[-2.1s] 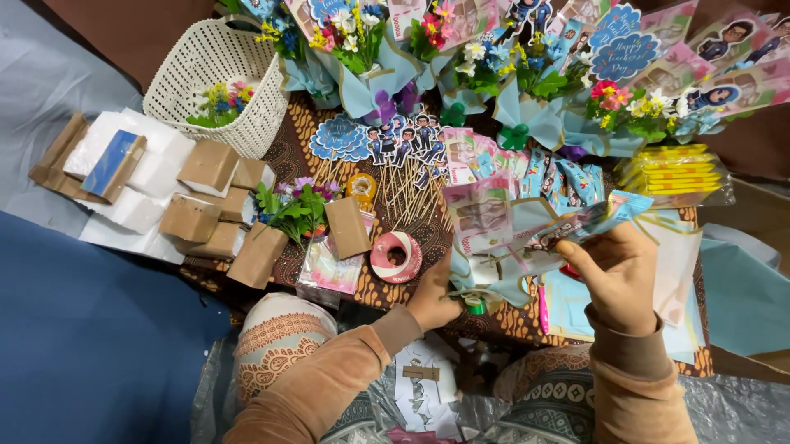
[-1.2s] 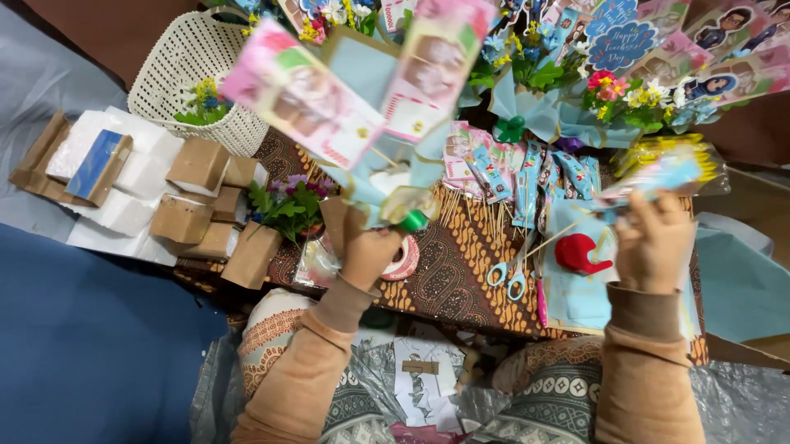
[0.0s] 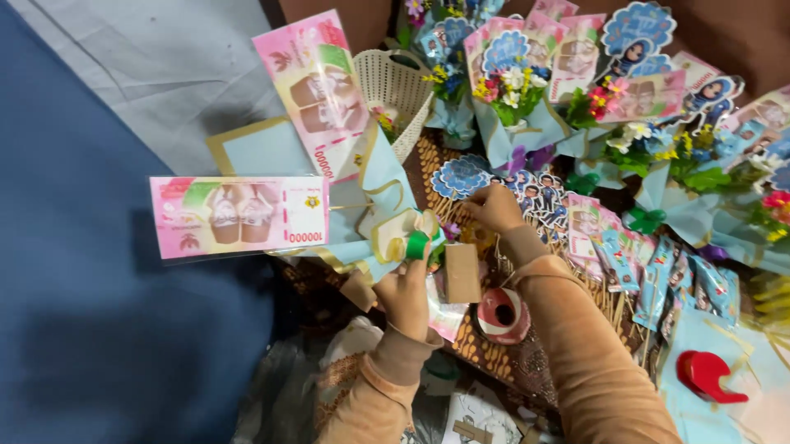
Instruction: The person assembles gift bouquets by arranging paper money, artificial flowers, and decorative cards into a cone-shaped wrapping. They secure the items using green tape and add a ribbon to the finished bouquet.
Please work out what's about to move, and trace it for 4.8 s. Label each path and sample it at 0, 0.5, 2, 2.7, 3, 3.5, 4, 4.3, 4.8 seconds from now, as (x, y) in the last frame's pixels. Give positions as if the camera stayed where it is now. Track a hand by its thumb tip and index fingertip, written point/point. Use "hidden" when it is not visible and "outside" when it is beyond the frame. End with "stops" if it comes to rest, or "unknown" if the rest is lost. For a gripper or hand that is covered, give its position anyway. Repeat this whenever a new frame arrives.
money bouquet in light blue wrapping: (323, 191) (346, 190) (324, 192) (385, 180) (585, 262) (654, 338) (662, 340) (663, 346) (673, 360)
blue Happy Teachers' Day card on a stick: hidden hidden hidden (587, 137) outside outside outside outside outside
left hand: (430, 238)/(390, 221) (433, 242)/(412, 219) (420, 244)/(388, 218) (461, 256)/(428, 222) (544, 340)/(523, 261) (611, 396)/(615, 361) (628, 402)/(626, 367) (629, 401)/(638, 364) (599, 399)/(632, 358)
right hand: (468, 206)/(472, 203) (456, 214)/(468, 218) (449, 204)/(455, 212) (523, 180)/(529, 178) (785, 281)/outside (768, 346)/(782, 343) (766, 345)/(777, 340) (760, 349)/(773, 341) outside

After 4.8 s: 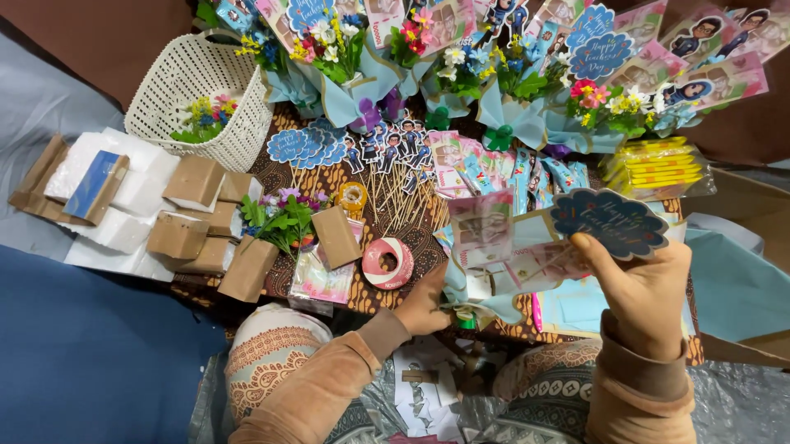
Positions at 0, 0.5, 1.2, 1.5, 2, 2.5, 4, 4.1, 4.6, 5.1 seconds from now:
money bouquet in light blue wrapping: (504, 257) (513, 274) (524, 283) (525, 285) (525, 283) (521, 278) (518, 278) (518, 277) (515, 273) (511, 269)
blue Happy Teachers' Day card on a stick: (610, 223) (700, 225) (745, 257) (734, 240) (686, 216) (665, 220) (616, 215) (612, 215) (606, 221) (593, 219)
left hand: (456, 311)/(471, 266) (473, 327)/(483, 296) (468, 329)/(485, 296) (465, 330)/(484, 296) (466, 329)/(485, 300) (468, 331)/(485, 294) (469, 330)/(486, 297) (467, 327)/(484, 298) (469, 324)/(480, 301) (461, 319)/(476, 298)
right hand: (576, 233)/(580, 228) (653, 227)/(680, 220) (731, 270)/(757, 274) (723, 253)/(738, 238) (635, 219)/(643, 229) (618, 228)/(624, 237) (603, 228)/(594, 236) (598, 231)/(596, 231) (594, 229)/(597, 229) (586, 226)/(599, 235)

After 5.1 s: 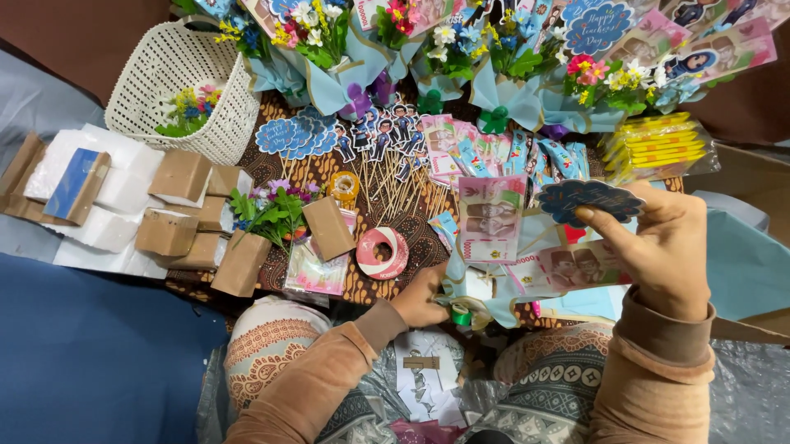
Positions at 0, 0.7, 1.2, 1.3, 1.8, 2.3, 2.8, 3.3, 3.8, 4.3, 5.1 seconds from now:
money bouquet in light blue wrapping: (507, 255) (506, 253) (510, 252) (509, 251) (503, 248) (391, 141) (361, 146) (430, 173) (447, 187) (412, 162) (473, 226)
blue snack packet on a stick: (446, 232) (446, 232) (446, 232) (446, 232) (446, 232) (446, 232) (439, 241) (458, 261) (469, 240) (483, 213) (575, 209)
blue Happy Teachers' Day card on a stick: (590, 202) (575, 204) (584, 197) (583, 198) (570, 189) (383, 31) (337, 32) (436, 66) (469, 96) (417, 70) (533, 158)
left hand: (457, 306)/(472, 285) (464, 308)/(477, 279) (472, 309)/(482, 274) (473, 312)/(481, 277) (462, 310)/(474, 271) (402, 224)/(387, 198) (387, 220)/(360, 195) (425, 257)/(413, 232) (440, 265)/(435, 236) (410, 250)/(400, 224) (443, 281)/(440, 262)
right hand: (582, 209)/(596, 219) (569, 211)/(573, 210) (582, 207)/(595, 201) (580, 205)/(590, 190) (566, 198)/(582, 158) (567, 175)/(568, 165) (442, 263)/(462, 247) (472, 277)/(478, 270) (452, 277)/(465, 264) (490, 251)/(483, 236) (540, 231)/(551, 208)

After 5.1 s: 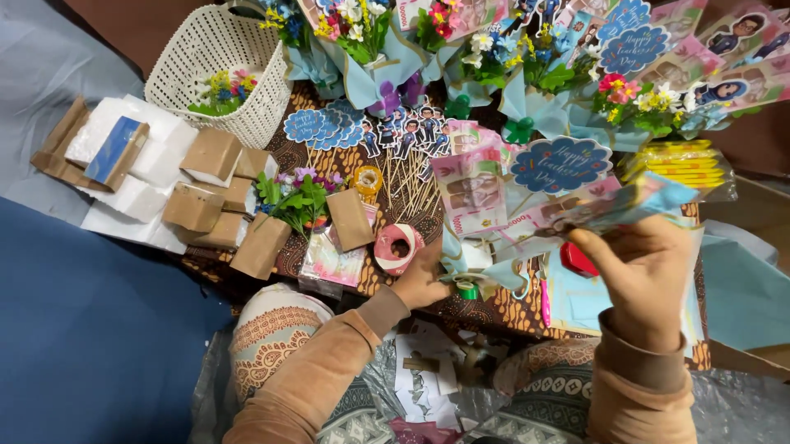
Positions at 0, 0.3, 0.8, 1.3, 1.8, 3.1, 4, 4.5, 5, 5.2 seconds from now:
blue snack packet on a stick: (617, 210) (590, 205) (574, 198) (586, 195) (582, 192) (585, 194) (573, 204) (556, 207) (543, 216) (546, 204)
blue Happy Teachers' Day card on a stick: (562, 165) (565, 168) (567, 170) (568, 173) (570, 173) (571, 173) (577, 175) (564, 169) stops
left hand: (462, 280)/(461, 260) (466, 282)/(460, 267) (471, 288)/(470, 271) (474, 285)/(476, 262) (473, 285)/(472, 270) (473, 287)/(472, 273) (469, 286)/(477, 264) (464, 287)/(470, 269) (460, 285)/(470, 264) (471, 280)/(474, 259)
right hand: (571, 233)/(583, 211) (553, 230)/(567, 234) (544, 228)/(565, 219) (552, 223)/(574, 213) (550, 221)/(567, 206) (553, 224)/(572, 221) (541, 229)/(549, 211) (529, 229)/(539, 223) (520, 233)/(525, 220) (532, 243)/(542, 223)

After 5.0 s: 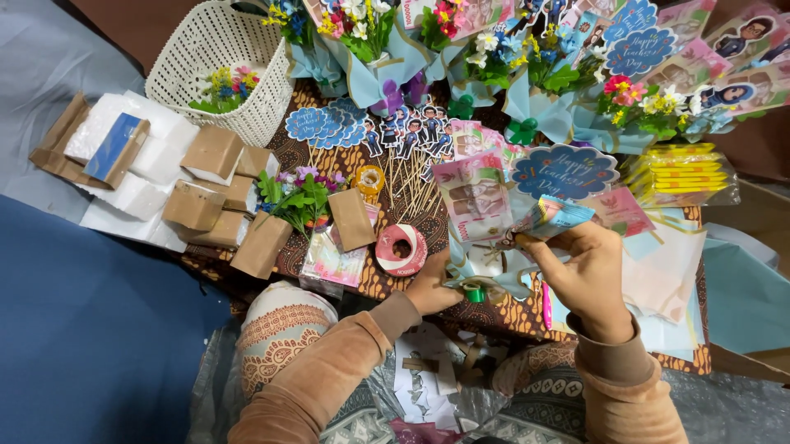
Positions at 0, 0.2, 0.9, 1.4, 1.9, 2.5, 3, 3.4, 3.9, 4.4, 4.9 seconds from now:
blue snack packet on a stick: (551, 220) (553, 208) (547, 207) (548, 209) (549, 217) (541, 224) (549, 215) (551, 229) (551, 230) (542, 234) (540, 237)
blue Happy Teachers' Day card on a stick: (565, 171) (569, 167) (561, 159) (566, 164) (569, 168) (563, 174) (570, 171) (581, 181) (586, 180) (583, 186) (583, 186)
left hand: (463, 286)/(472, 265) (473, 282)/(477, 261) (469, 283)/(474, 263) (476, 283)/(478, 260) (472, 277)/(467, 267) (471, 282)/(474, 256) (477, 282)/(470, 268) stops
right hand: (525, 236)/(530, 222) (537, 246)/(547, 226) (540, 228)/(539, 218) (543, 228)/(543, 223) (543, 227)/(542, 219) (532, 222)/(530, 225) (537, 230)/(547, 234) (564, 228)/(569, 217) (573, 217)/(582, 206) (565, 216)/(565, 220) (567, 218)/(565, 217)

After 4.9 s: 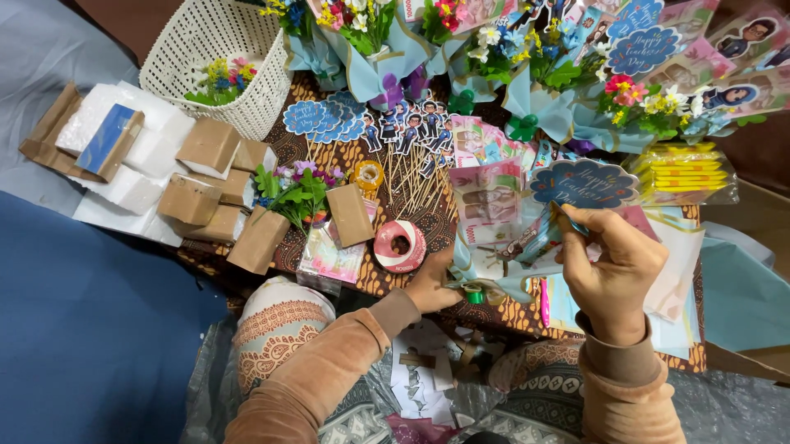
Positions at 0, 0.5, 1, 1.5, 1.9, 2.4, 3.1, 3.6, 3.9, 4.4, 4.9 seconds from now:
money bouquet in light blue wrapping: (506, 234) (505, 233) (507, 231) (511, 232) (513, 232) (514, 232) (505, 213) (511, 219) (506, 215) (514, 223) (514, 226)
blue snack packet on a stick: (541, 236) (533, 238) (534, 232) (536, 232) (538, 230) (539, 228) (526, 187) (536, 196) (527, 183) (543, 198) (549, 199)
blue Happy Teachers' Day card on a stick: (584, 184) (584, 181) (580, 167) (581, 169) (582, 168) (584, 168) (543, 122) (556, 134) (536, 123) (562, 137) (559, 141)
left hand: (478, 286)/(481, 263) (477, 286)/(474, 270) (474, 288)/(477, 263) (471, 295)/(479, 262) (471, 293)/(480, 266) (475, 294)/(479, 265) (482, 282)/(482, 248) (487, 293)/(483, 260) (491, 297)/(484, 258) (483, 293)/(486, 258) (485, 297)/(491, 264)
right hand: (568, 216)/(567, 216) (563, 220)/(557, 220) (560, 199)/(575, 200) (569, 203)/(570, 204) (567, 201)/(565, 210) (571, 196)/(569, 203) (562, 195)/(572, 193) (529, 193)/(551, 185) (568, 193)/(581, 186) (550, 216)/(578, 200) (530, 212)/(585, 184)

